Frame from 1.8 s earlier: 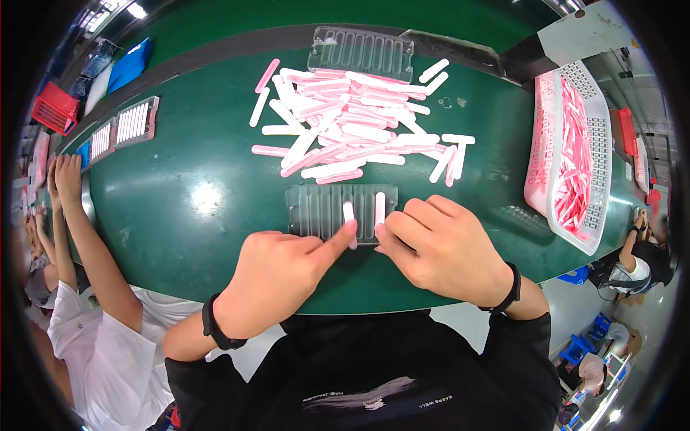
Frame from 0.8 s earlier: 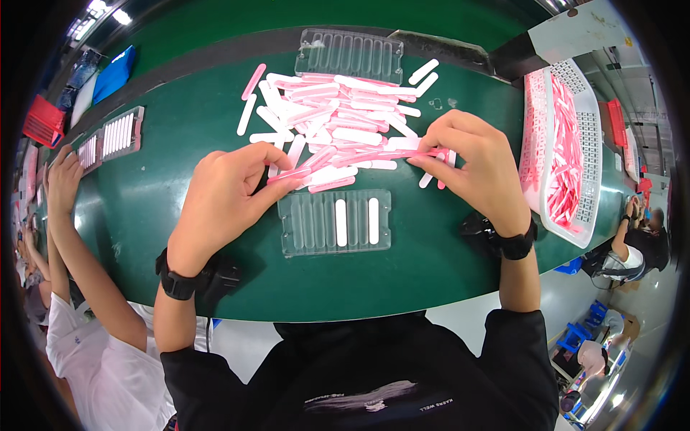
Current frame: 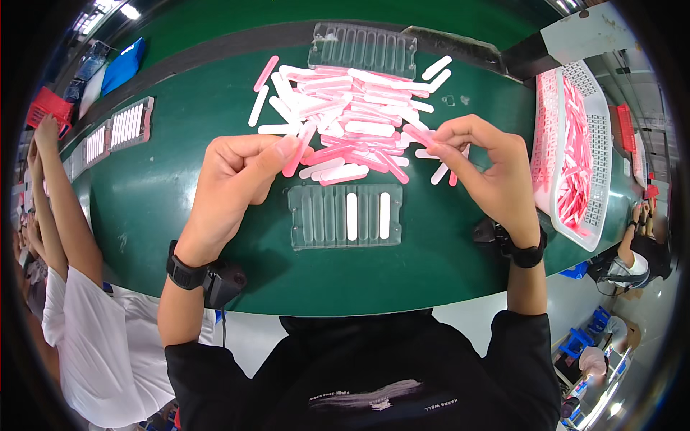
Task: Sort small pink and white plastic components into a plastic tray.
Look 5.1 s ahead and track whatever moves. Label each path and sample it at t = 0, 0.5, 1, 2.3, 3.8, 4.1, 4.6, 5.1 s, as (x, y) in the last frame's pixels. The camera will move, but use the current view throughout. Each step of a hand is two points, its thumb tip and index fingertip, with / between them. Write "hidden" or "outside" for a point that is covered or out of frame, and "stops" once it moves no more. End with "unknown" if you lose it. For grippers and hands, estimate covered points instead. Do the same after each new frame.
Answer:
pink and white plastic stick: (299, 150) (306, 154) (332, 199) (330, 218) stops
pink and white plastic stick: (422, 137) (420, 140) (377, 196) (374, 215) stops
pink and white plastic stick: (271, 151) (271, 151) (271, 151) (271, 157) (325, 189) (307, 213) (318, 208) (316, 220)
pink and white plastic stick: hidden hidden hidden (423, 170) (393, 163) (387, 165) (366, 193) (363, 217)
left hand: (287, 141)/(301, 163) (292, 151)/(295, 175) (337, 232)/(323, 213) (257, 164)/(249, 163) (299, 199)/(301, 194) (287, 201)/(298, 199) (309, 230)/(319, 197) (309, 259)/(320, 228)
right hand: (438, 149)/(442, 141) (426, 159)/(422, 157) (389, 238)/(387, 214) (443, 175)/(444, 169) (400, 173)/(389, 163) (397, 177)/(385, 165) (379, 237)/(373, 203) (394, 250)/(382, 228)

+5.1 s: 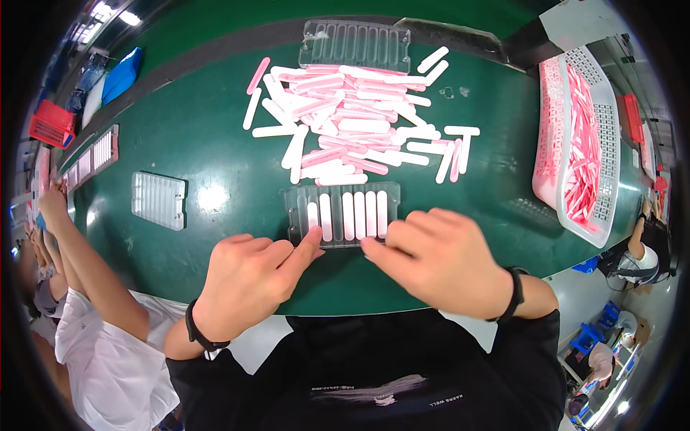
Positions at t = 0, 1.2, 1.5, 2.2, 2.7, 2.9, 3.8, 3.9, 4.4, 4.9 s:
pink and white plastic stick: hidden (305, 172) (307, 175) (300, 194) (296, 207) (304, 203) (311, 221) stops
pink and white plastic stick: hidden (383, 165) (380, 166) (346, 214) (322, 211) (323, 214) (338, 219) (339, 218) (339, 210) (327, 225)
left hand: (309, 259)/(317, 228) (300, 181)/(292, 193) (303, 185)/(294, 194) (288, 241)/(249, 247) (296, 200)/(286, 204) (315, 197)/(307, 187) (323, 215)/(302, 191) (324, 215)/(302, 192) (325, 209)/(303, 191) (310, 203)/(297, 186)
right hand: (393, 249)/(380, 227) (405, 166)/(395, 152) (403, 168)/(392, 157) (353, 204)/(361, 195) (339, 202)/(345, 187) (337, 209)/(339, 192) (370, 253)/(344, 221) (375, 252)/(348, 225) (383, 245)/(355, 221) (374, 244)/(334, 185)

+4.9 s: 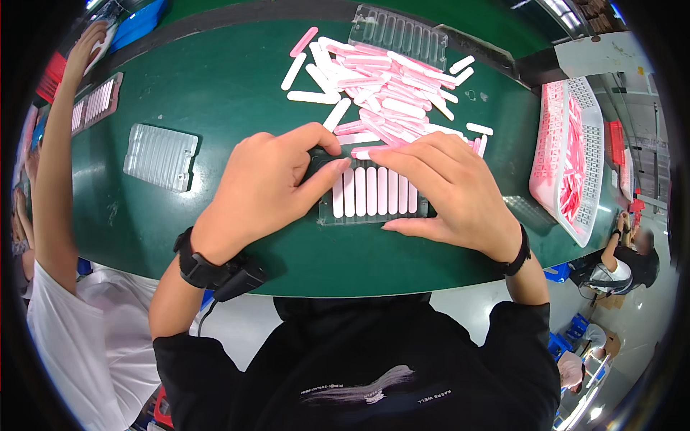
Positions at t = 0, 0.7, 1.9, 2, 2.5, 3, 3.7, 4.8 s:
clear slotted plastic tray: (373, 193) (363, 122) (244, 29) (214, 32) (144, 77) stops
clear slotted plastic tray: (161, 157) (161, 157) (161, 157) (161, 157) (283, 226) (378, 199) (383, 192) (383, 192)
pink and white plastic stick: (383, 191) (374, 122) (230, 21) (203, 28) (142, 77) (138, 74) hidden hidden
pink and white plastic stick: (413, 192) (418, 124) (284, 9) (239, 14) (186, 45) (155, 69) hidden hidden
pink and white plastic stick: (360, 192) (343, 121) (185, 31) (169, 39) (127, 83) (127, 76) hidden hidden
pink and white plastic stick: (403, 192) (405, 123) (262, 12) (224, 19) (177, 47) (149, 70) hidden hidden
pink and white plastic stick: (349, 193) (327, 122) (167, 37) (158, 45) (122, 86) (121, 79) hidden hidden
pink and white plastic stick: (392, 192) (390, 122) (250, 18) (217, 24) (147, 76) (144, 71) hidden hidden
pink and white plastic stick: (337, 194) (311, 123) (156, 44) (149, 50) (119, 88) (115, 80) hidden hidden
pink and white plastic stick: (372, 191) (359, 122) (176, 21) (165, 34) (130, 82) (132, 75) hidden hidden
pink and white plastic stick: hidden hidden hidden hidden hidden hidden (438, 81) (456, 73)
left hand: (340, 174)/(329, 156) (320, 160)/(308, 79) (193, 169)/(143, 115) (189, 186)/(145, 146) (291, 256)/(268, 224) (360, 238)/(346, 213) (337, 98)/(336, 91) (342, 133)/(343, 118)
right hand: (398, 221)/(376, 156) (382, 151)/(410, 96) (279, 67)/outside (237, 63)/outside (155, 90)/(157, 37) (403, 45)/(411, 39) (441, 87)/(445, 84) (462, 81)/(449, 74)

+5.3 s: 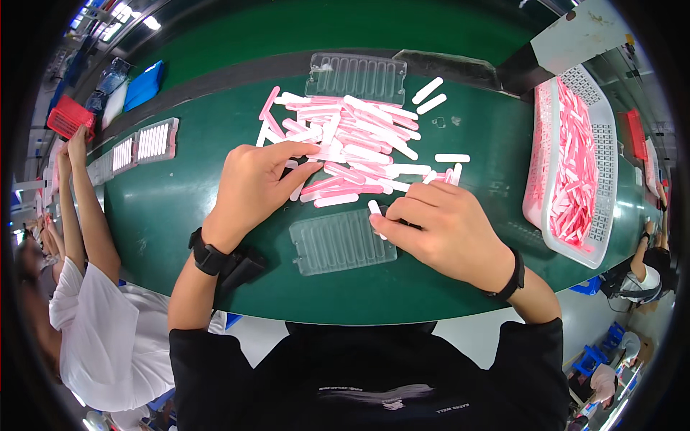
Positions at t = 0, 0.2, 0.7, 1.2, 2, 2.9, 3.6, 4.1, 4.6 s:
pink and white plastic stick: (377, 218) (372, 214) (378, 235) (374, 234) (363, 231) stops
pink and white plastic stick: hidden hidden (321, 170) (326, 132) (334, 199) (345, 232) stops
pink and white plastic stick: hidden hidden hidden hidden (408, 167) (411, 173) (406, 176) (393, 191) (362, 211)
pink and white plastic stick: hidden hidden hidden hidden hidden hidden (296, 163) (312, 176) (324, 214)
left hand: (311, 166)/(312, 149) (313, 164)/(314, 142) (321, 172)/(310, 167) (310, 149)/(311, 152) (323, 198)/(316, 198) (327, 274)/(344, 241) (292, 175)/(282, 180) (303, 178)/(301, 181) (327, 224)/(306, 228)
right hand: (392, 229)/(386, 223) (388, 244)/(376, 221) (398, 268)/(381, 246) (387, 267)/(382, 252) (437, 179)/(436, 171) (433, 175)/(424, 166) (430, 179)/(421, 171) (416, 195)/(411, 184) (384, 236)/(376, 220)

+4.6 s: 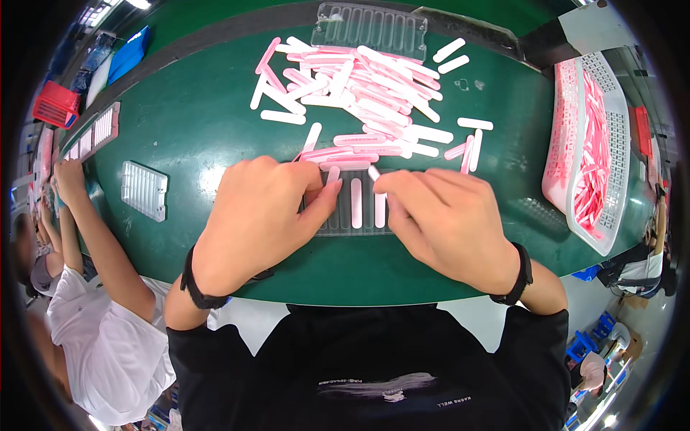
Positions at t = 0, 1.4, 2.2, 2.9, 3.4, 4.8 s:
pink and white plastic stick: (376, 178) (365, 205) stops
pink and white plastic stick: (331, 181) (330, 206) stops
pink and white plastic stick: hidden (288, 153) (295, 125) (315, 172) (317, 189) (322, 209)
pink and white plastic stick: hidden hidden (361, 124) (356, 172) (348, 196) (344, 208)
left hand: (333, 192)/(309, 198) (277, 159)/(265, 154) (287, 133)/(282, 143) (305, 181)/(290, 188) (311, 228)/(312, 191) (274, 136)/(267, 143)
right hand: (399, 208)/(392, 190) (452, 143)/(458, 143) (375, 130)/(382, 120) (372, 191)/(372, 172) (372, 251)/(355, 201) (409, 140)/(414, 129)

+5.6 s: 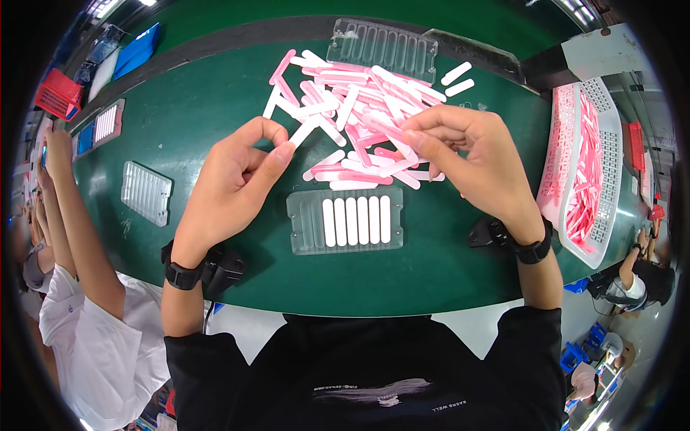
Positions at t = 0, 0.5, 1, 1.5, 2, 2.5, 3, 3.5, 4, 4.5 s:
clear slotted plastic tray: (345, 221) (345, 221) (345, 221) (345, 221) (349, 219) (347, 177) (337, 159) (155, 110) (145, 107) (145, 107)
clear slotted plastic tray: (147, 193) (147, 193) (147, 193) (147, 193) (147, 193) (147, 193) (147, 193) (156, 200) (296, 243) (349, 246)
pink and white plastic stick: (385, 219) (385, 219) (385, 221) (385, 223) (385, 224) (401, 181) (394, 161) (229, 115) (156, 106) (156, 106)
pink and white plastic stick: (362, 220) (362, 220) (362, 220) (362, 220) (361, 225) (370, 183) (360, 162) (211, 117) (149, 106) (149, 106)
pink and white plastic stick: (374, 220) (374, 220) (374, 220) (374, 220) (372, 226) (386, 183) (377, 161) (220, 116) (152, 106) (152, 106)
pink and white plastic stick: (340, 221) (340, 221) (340, 221) (340, 221) (342, 221) (341, 181) (329, 162) (199, 119) (141, 106) (141, 106)
pink and white plastic stick: (329, 222) (329, 222) (330, 222) (331, 221) (332, 221) (325, 181) (313, 163) (191, 121) (136, 106) (136, 106)
pink and white plastic stick: (351, 221) (351, 221) (351, 221) (351, 221) (356, 219) (357, 178) (346, 160) (209, 118) (144, 106) (144, 106)
pink and white plastic stick: (301, 135) (308, 139) (299, 195) (302, 205) (306, 225) (293, 187) (279, 169) (173, 124) (128, 107) (128, 107)
pink and white plastic stick: (390, 133) (405, 143) (329, 223) (313, 215) (319, 212) (309, 186) (296, 166) (183, 123) (133, 107) (133, 107)
left hand: (287, 149)/(279, 157) (295, 154)/(287, 161) (291, 206)/(267, 233) (310, 259)/(305, 218) (298, 253)/(320, 218) (311, 216)/(289, 133) (301, 192)/(269, 113) (191, 218)/(153, 195) (291, 286)/(292, 243) (293, 122)/(293, 98)
right hand: (409, 138)/(405, 139) (412, 139)/(410, 136) (361, 203)/(361, 202) (368, 269)/(341, 237) (387, 246)/(359, 190) (398, 206)/(408, 182) (386, 186)/(405, 159) (174, 123)/(174, 83) (171, 93)/(184, 60) (426, 118)/(431, 110)

